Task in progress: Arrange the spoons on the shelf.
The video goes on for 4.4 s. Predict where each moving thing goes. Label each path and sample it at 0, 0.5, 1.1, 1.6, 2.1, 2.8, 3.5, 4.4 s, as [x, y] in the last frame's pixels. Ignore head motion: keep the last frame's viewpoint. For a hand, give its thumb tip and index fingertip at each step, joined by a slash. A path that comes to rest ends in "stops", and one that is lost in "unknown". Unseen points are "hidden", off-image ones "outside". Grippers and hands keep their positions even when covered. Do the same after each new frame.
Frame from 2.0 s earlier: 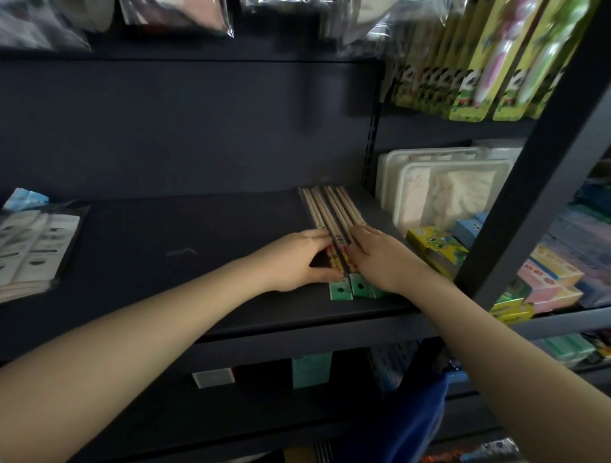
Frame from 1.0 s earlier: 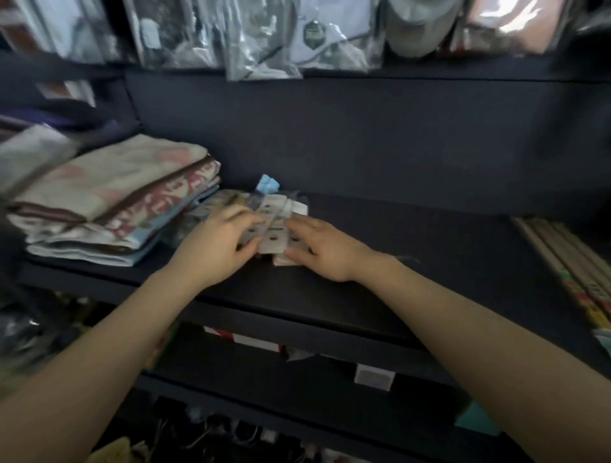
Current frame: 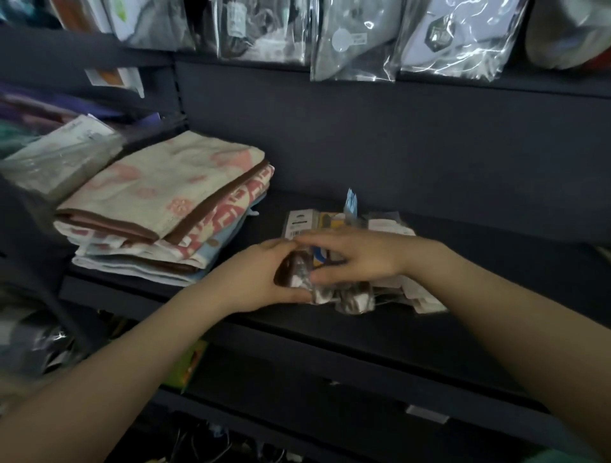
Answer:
spoon on yellow card: hidden hidden hidden [333, 193] [288, 220] [296, 223] hidden hidden
spoon on yellow card: hidden hidden hidden hidden hidden hidden [335, 192] [288, 235]
left hand: [316, 297]/[313, 239] [321, 288]/[313, 242] [280, 223]/[291, 219] [283, 214]/[300, 208] [262, 240]/[264, 231] [274, 239]/[284, 227] [304, 219]/[305, 176] [275, 234]/[270, 212]
right hand: [305, 275]/[288, 244] [328, 251]/[299, 226] [323, 263]/[290, 259] [326, 169]/[313, 176] [296, 260]/[286, 248] [331, 303]/[295, 272] [363, 170]/[329, 155] [313, 276]/[289, 246]

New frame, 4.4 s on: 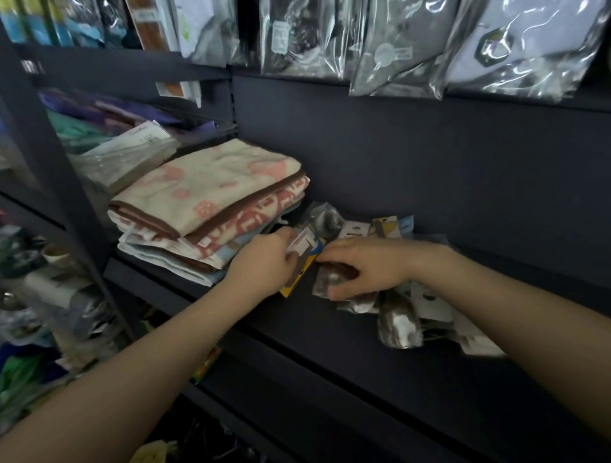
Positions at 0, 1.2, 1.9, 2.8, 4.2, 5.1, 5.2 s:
spoon on yellow card: [307, 248] [319, 234] hidden [308, 241] [324, 232] [312, 235] [312, 235]
spoon on yellow card: [342, 256] [358, 237] [300, 257] [330, 245] stops
spoon on yellow card: hidden hidden [374, 256] [433, 278] [376, 243] [360, 241] [366, 243]
left hand: [296, 245]/[295, 223] [314, 247]/[316, 216] [299, 242]/[300, 230] [443, 292]/[450, 273] [326, 249]/[337, 229] [308, 267]/[311, 238] [312, 268]/[312, 237]
right hand: [325, 294]/[308, 259] [378, 199]/[349, 175] [367, 261]/[349, 252] [428, 262]/[441, 255] [401, 201]/[400, 188] [329, 282]/[335, 261] [336, 279]/[342, 258]

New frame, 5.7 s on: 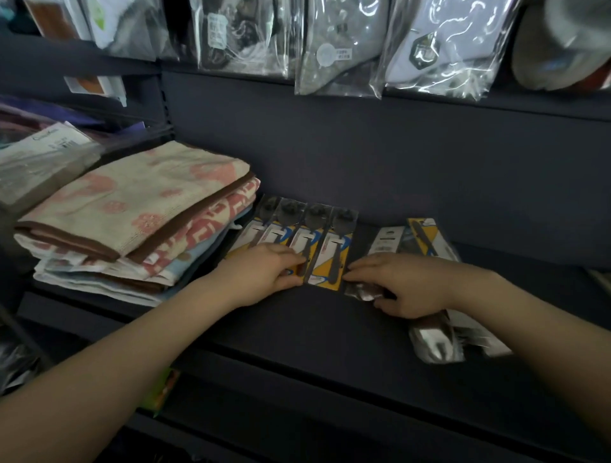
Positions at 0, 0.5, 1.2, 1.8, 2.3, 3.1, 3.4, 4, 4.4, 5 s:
spoon on yellow card: [378, 258] [382, 206] [367, 259] [372, 260] [363, 269] stops
spoon in blue-topped bag: [430, 320] [430, 320] [429, 308] [447, 261] [359, 243] [319, 277] [342, 275] [369, 300] [372, 316] [372, 316]
spoon in blue-topped bag: hidden hidden hidden hidden [375, 246] [317, 278] [338, 280] [332, 270] [316, 290] [257, 272]
spoon in blue-topped bag: hidden hidden hidden hidden [351, 242] [317, 276] [335, 278] [322, 268] [307, 286] [257, 267]
spoon in blue-topped bag: hidden hidden hidden hidden [351, 242] [317, 276] [335, 278] [322, 268] [307, 286] [257, 267]
left hand: [304, 276]/[310, 250] [358, 238]/[359, 202] [361, 246]/[348, 236] [358, 269]/[370, 244] [359, 228]/[370, 231] [339, 247]/[339, 259] [356, 243]/[354, 257] [331, 238]/[343, 244] [316, 260]/[323, 258] [258, 232]/[269, 239]
right hand: [370, 301]/[337, 270] [404, 164]/[384, 155] [442, 298]/[395, 300] [422, 245]/[402, 238] [373, 180]/[363, 185] [380, 215]/[380, 202] [385, 215]/[387, 204] [382, 227]/[385, 204] [316, 201]/[316, 203] [321, 204]/[311, 206]

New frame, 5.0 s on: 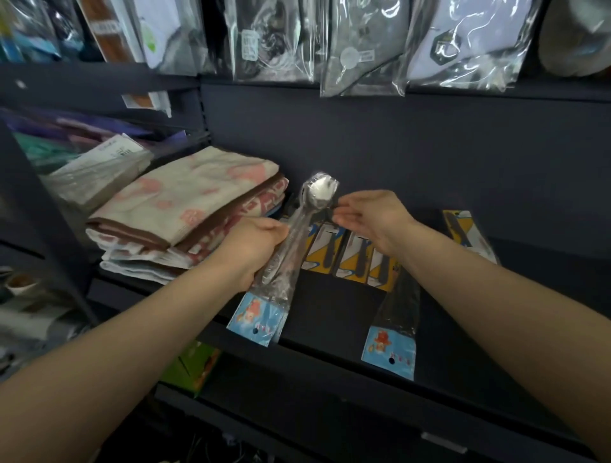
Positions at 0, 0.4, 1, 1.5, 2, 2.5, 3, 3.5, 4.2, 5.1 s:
spoon in blue-topped bag: [286, 260] [321, 272] [343, 253] [366, 273] [366, 273] [366, 273] [366, 273] [366, 273] [366, 273] [357, 276]
spoon in blue-topped bag: [286, 260] [304, 269] [317, 259] [330, 248] [320, 244] [323, 243] [334, 262] [367, 261] [346, 284] [300, 284]
spoon in blue-topped bag: [286, 260] [302, 269] [317, 259] [331, 248] [321, 244] [321, 243] [331, 261] [289, 259] [278, 278] [279, 275]
left hand: [288, 227]/[298, 233] [329, 242]/[329, 249] [330, 224]/[338, 230] [343, 232]/[335, 231] [339, 206]/[339, 214] [342, 202]/[347, 213] [349, 209]/[351, 214] [317, 211]/[322, 218] [298, 284]/[307, 255] [300, 287]/[322, 250]
right hand: [347, 200]/[337, 202] [337, 197]/[343, 198] [362, 209]/[362, 204] [353, 163]/[363, 149] [369, 167]/[379, 161] [369, 163]/[381, 174] [388, 189]/[381, 193] [408, 188]/[399, 195] [353, 212]/[355, 205] [389, 215]/[396, 206]

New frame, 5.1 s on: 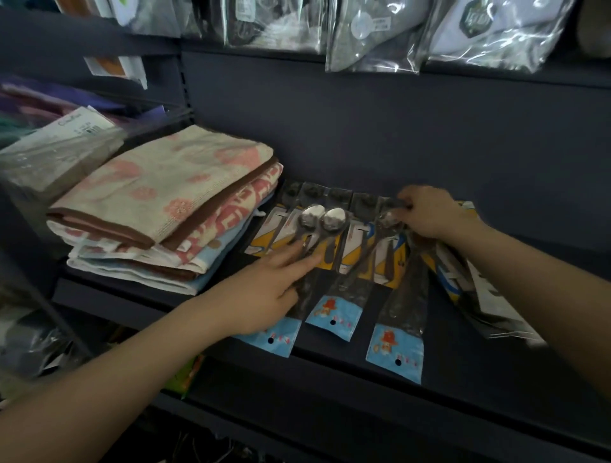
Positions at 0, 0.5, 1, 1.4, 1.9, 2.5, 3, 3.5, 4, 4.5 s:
spoon in blue-topped bag: [405, 304] [405, 304] [406, 303] [407, 307] [373, 300] [383, 313] stops
spoon in blue-topped bag: [361, 272] [329, 286] [343, 289] [350, 291] stops
spoon in blue-topped bag: [302, 282] [302, 283] [314, 288] [314, 288] [314, 287] [320, 280] stops
spoon on yellow card: [453, 284] [453, 284] [453, 284] [453, 284] [453, 282] [452, 279] [478, 290] [502, 256] [503, 251] [484, 266]
spoon on yellow card: hidden hidden hidden hidden hidden hidden [532, 307] outside [608, 279] [537, 277]
spoon on yellow card: [473, 228] [473, 228] [473, 228] [473, 228] [473, 228] [492, 259] [526, 267] [537, 245] stops
stack of white-backed spoon packs: [501, 304] [501, 304] [501, 304] [501, 304] [517, 314] [536, 328] [594, 344] stops
left hand: [302, 285]/[325, 244] [314, 262]/[322, 245] [347, 289]/[351, 240] [353, 303]/[355, 252] [358, 306]/[365, 256] [472, 330]/[470, 273] [495, 355]/[493, 294] [506, 257]/[478, 252] [465, 200]/[440, 156] [491, 251]/[482, 244]
right hand: [391, 205]/[398, 195] [360, 214]/[359, 216] [403, 211]/[400, 203] [418, 219]/[404, 213] [376, 217]/[374, 203] [494, 297]/[503, 265] [510, 271]/[530, 255] [504, 276]/[493, 230] [490, 198]/[526, 212] [452, 205]/[450, 227]

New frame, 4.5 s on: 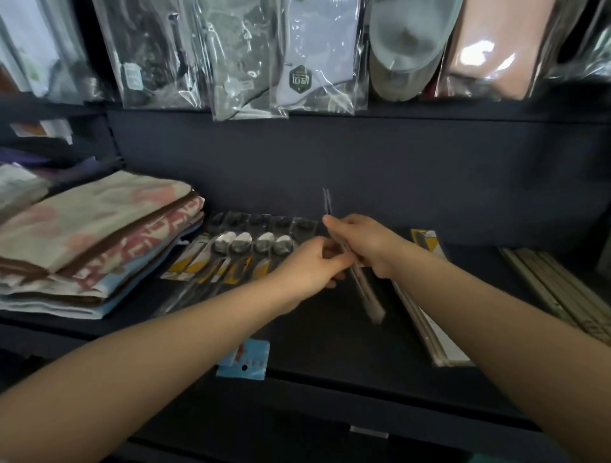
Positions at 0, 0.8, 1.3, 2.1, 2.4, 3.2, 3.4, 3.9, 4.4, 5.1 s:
spoon on yellow card: [353, 265] [325, 264] [319, 263] [305, 259] [312, 256] [320, 253] [316, 266] [316, 266] [316, 266] hidden
spoon on yellow card: [355, 265] [348, 258] [344, 258] [328, 263] [335, 262] [346, 263] stops
spoon on yellow card: hidden hidden hidden hidden hidden [414, 259] [415, 221] [322, 262] [282, 233] [316, 265]
spoon on yellow card: [430, 246] [430, 246] [430, 246] [433, 257] [434, 262] [411, 260] [411, 222] [339, 267] [377, 253] [381, 278]
left hand: [353, 252]/[353, 248] [326, 289]/[327, 260] [315, 276]/[317, 261] [313, 297]/[326, 262] [350, 300]/[346, 260] [351, 300]/[358, 266] [356, 251]/[355, 218] [347, 249]/[327, 224] [288, 224]/[294, 224] [318, 252]/[319, 241]
right hand: [322, 218]/[326, 236] [355, 240]/[352, 234] [352, 240]/[350, 235] [365, 241]/[360, 235] [394, 255]/[414, 239] [392, 247]/[398, 239] [403, 197]/[399, 194] [336, 233]/[330, 216] [371, 223]/[368, 219] [393, 253]/[390, 252]

